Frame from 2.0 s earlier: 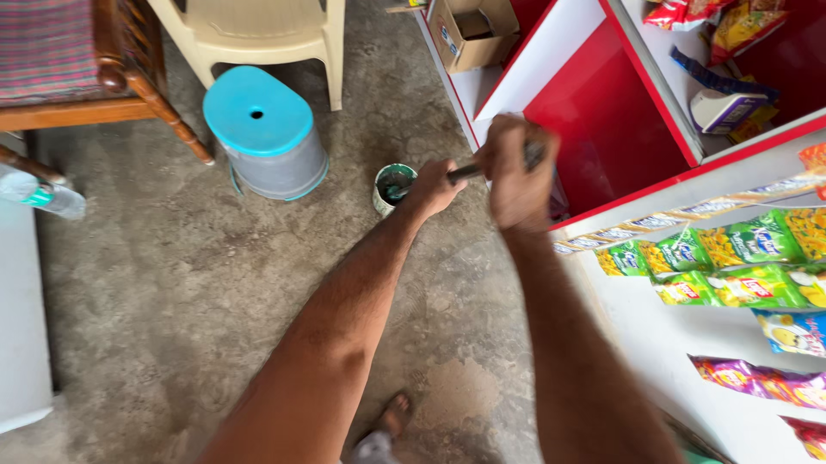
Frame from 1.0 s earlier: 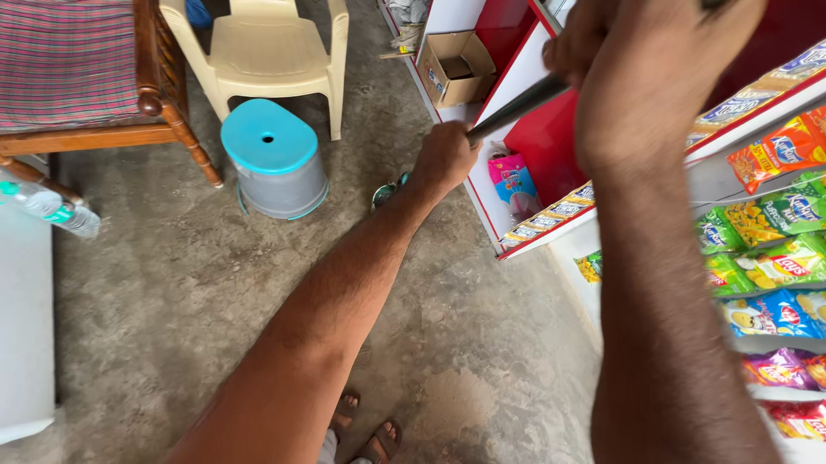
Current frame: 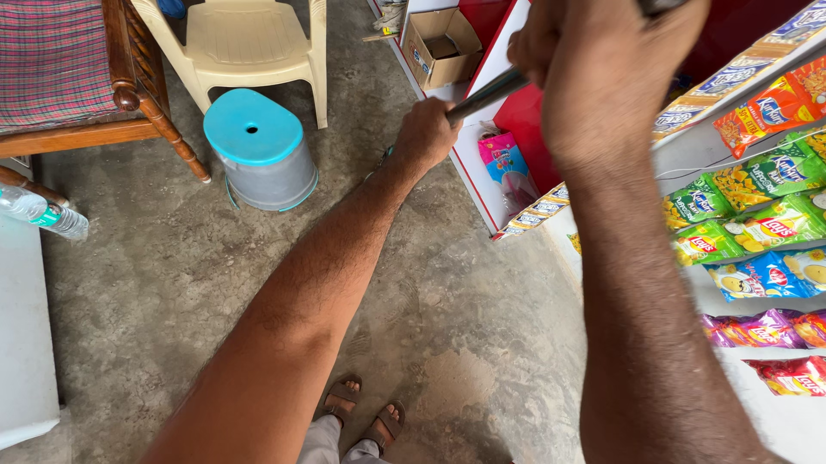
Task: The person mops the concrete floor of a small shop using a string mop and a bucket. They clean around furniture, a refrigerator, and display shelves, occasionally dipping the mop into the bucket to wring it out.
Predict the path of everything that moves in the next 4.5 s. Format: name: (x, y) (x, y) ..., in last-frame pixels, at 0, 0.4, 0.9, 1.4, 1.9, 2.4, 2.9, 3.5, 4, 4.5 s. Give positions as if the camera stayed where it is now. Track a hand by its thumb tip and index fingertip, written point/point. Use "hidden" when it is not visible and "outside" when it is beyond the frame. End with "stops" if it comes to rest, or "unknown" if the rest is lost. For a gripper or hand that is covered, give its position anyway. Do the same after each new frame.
string mop with grey handle: (461, 111) (447, 154) (438, 149) (444, 156) (384, 187) outside outside outside outside outside
left hand: (460, 120)/(452, 123) (451, 164)/(440, 161) (451, 171)/(438, 175) (450, 174)/(438, 177) (404, 183)/(387, 188) (167, 322)/(159, 325) outside outside outside outside
right hand: outside/(571, 36) (501, 7)/(498, 83) outside/(478, 42) outside/(481, 53) (306, 92)/(350, 144) unknown

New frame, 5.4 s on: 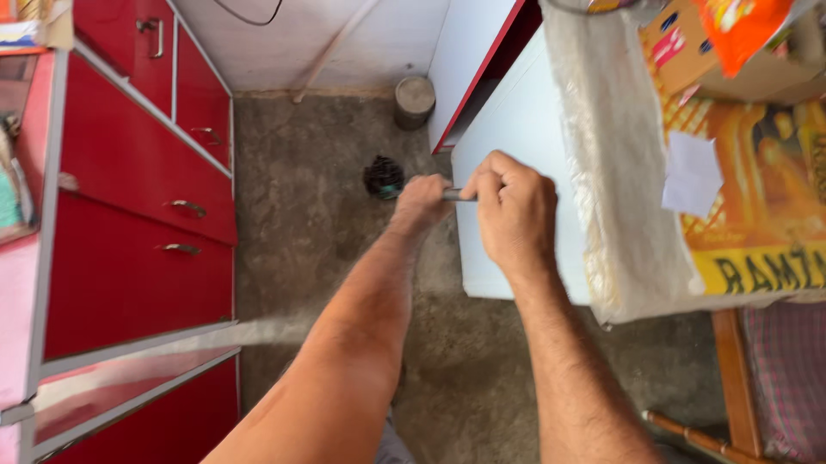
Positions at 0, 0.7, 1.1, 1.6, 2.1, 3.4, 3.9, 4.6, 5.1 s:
string mop with grey handle: (450, 195) (296, 75) outside outside (194, 28) outside hidden hidden hidden
left hand: (452, 199)/(451, 193) (315, 105)/(314, 103) outside outside outside outside unknown
right hand: (491, 174)/(475, 189) outside/(292, 2) outside outside outside outside unknown

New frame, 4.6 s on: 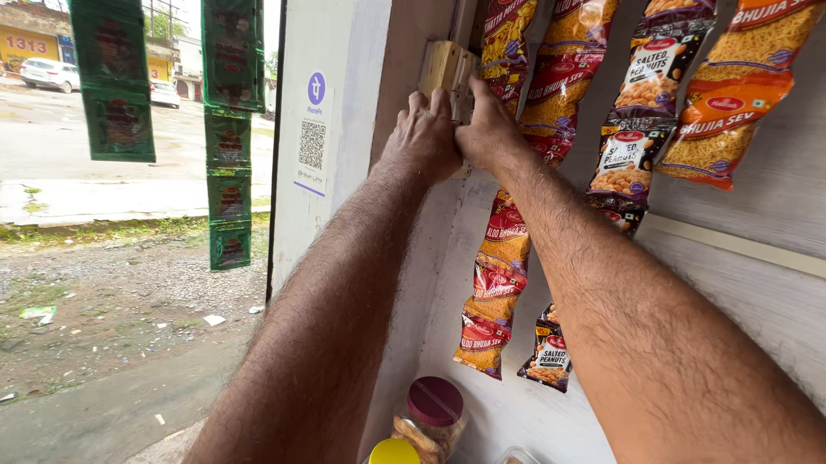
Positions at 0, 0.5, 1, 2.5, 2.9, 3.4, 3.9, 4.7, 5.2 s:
left hand: (452, 153)/(440, 91) (447, 148)/(442, 89) (455, 161)/(473, 93) outside outside outside outside outside unknown
right hand: (460, 131)/(477, 75) (448, 117)/(485, 72) (460, 132)/(467, 86) outside outside unknown

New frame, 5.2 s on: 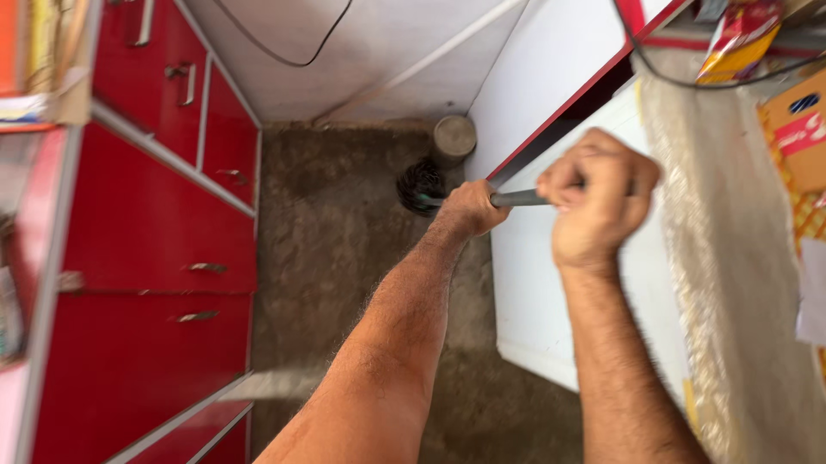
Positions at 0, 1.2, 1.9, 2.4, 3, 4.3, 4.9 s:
string mop with grey handle: (503, 200) (561, 289) (514, 307) (583, 375) (582, 331) (489, 295) (505, 310)
left hand: (502, 208)/(493, 215) (531, 280)/(520, 275) (544, 280)/(534, 269) (587, 355)/(544, 343) (582, 323)/(562, 292) (564, 319)/(551, 293) (570, 321)/(562, 301)
right hand: (592, 159)/(582, 194) (724, 313)/(702, 342) (623, 340)/(610, 371) (672, 332)/(656, 382) (684, 330)/(659, 357) (529, 283)/(540, 293) (544, 306)/(560, 318)

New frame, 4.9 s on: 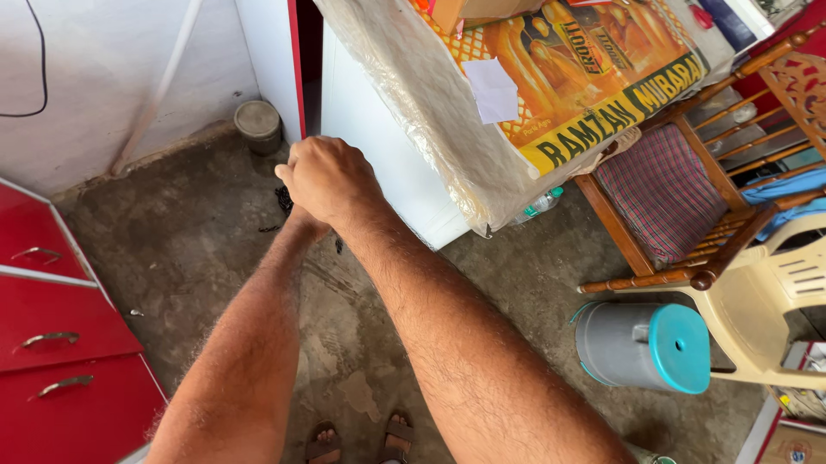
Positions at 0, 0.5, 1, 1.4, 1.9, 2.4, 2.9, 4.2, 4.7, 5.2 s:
left hand: (354, 190)/(345, 182) (343, 203)/(332, 195) (367, 202)/(355, 193) (368, 201)/(357, 192) (364, 193)/(352, 185) (372, 190)/(359, 181) (364, 185)/(351, 177) (363, 167)/(350, 159) stops
right hand: (277, 170)/(300, 175) (261, 174)/(284, 181) (303, 187)/(327, 190) (311, 190)/(335, 192) (299, 175)/(314, 160) (315, 168)/(327, 157) (295, 155)/(318, 155) (291, 118)/(314, 124) (285, 124)/(309, 127) (296, 126)/(319, 129)

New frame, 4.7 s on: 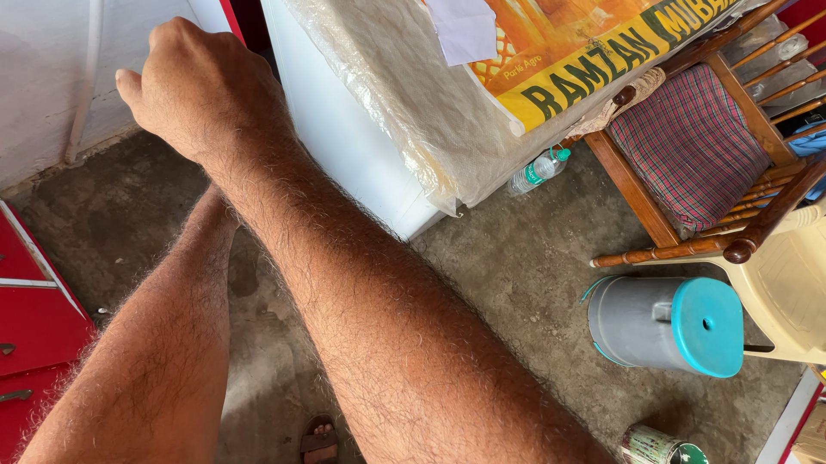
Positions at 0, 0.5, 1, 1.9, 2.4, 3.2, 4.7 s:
string mop with grey handle: hidden hidden hidden hidden (254, 133) (243, 149) (131, 186)
left hand: (288, 137)/(276, 128) (295, 138)/(283, 129) (290, 136)/(277, 127) (287, 132)/(274, 123) (303, 120)/(298, 124) (297, 145)/(291, 163) (168, 186)/(158, 181)
right hand: (125, 72)/(174, 77) (142, 74)/(189, 79) (124, 75)/(175, 83) (110, 67)/(158, 93) (158, 11)/(183, 41) (182, 33)/(198, 102) (93, 126)/(123, 169)

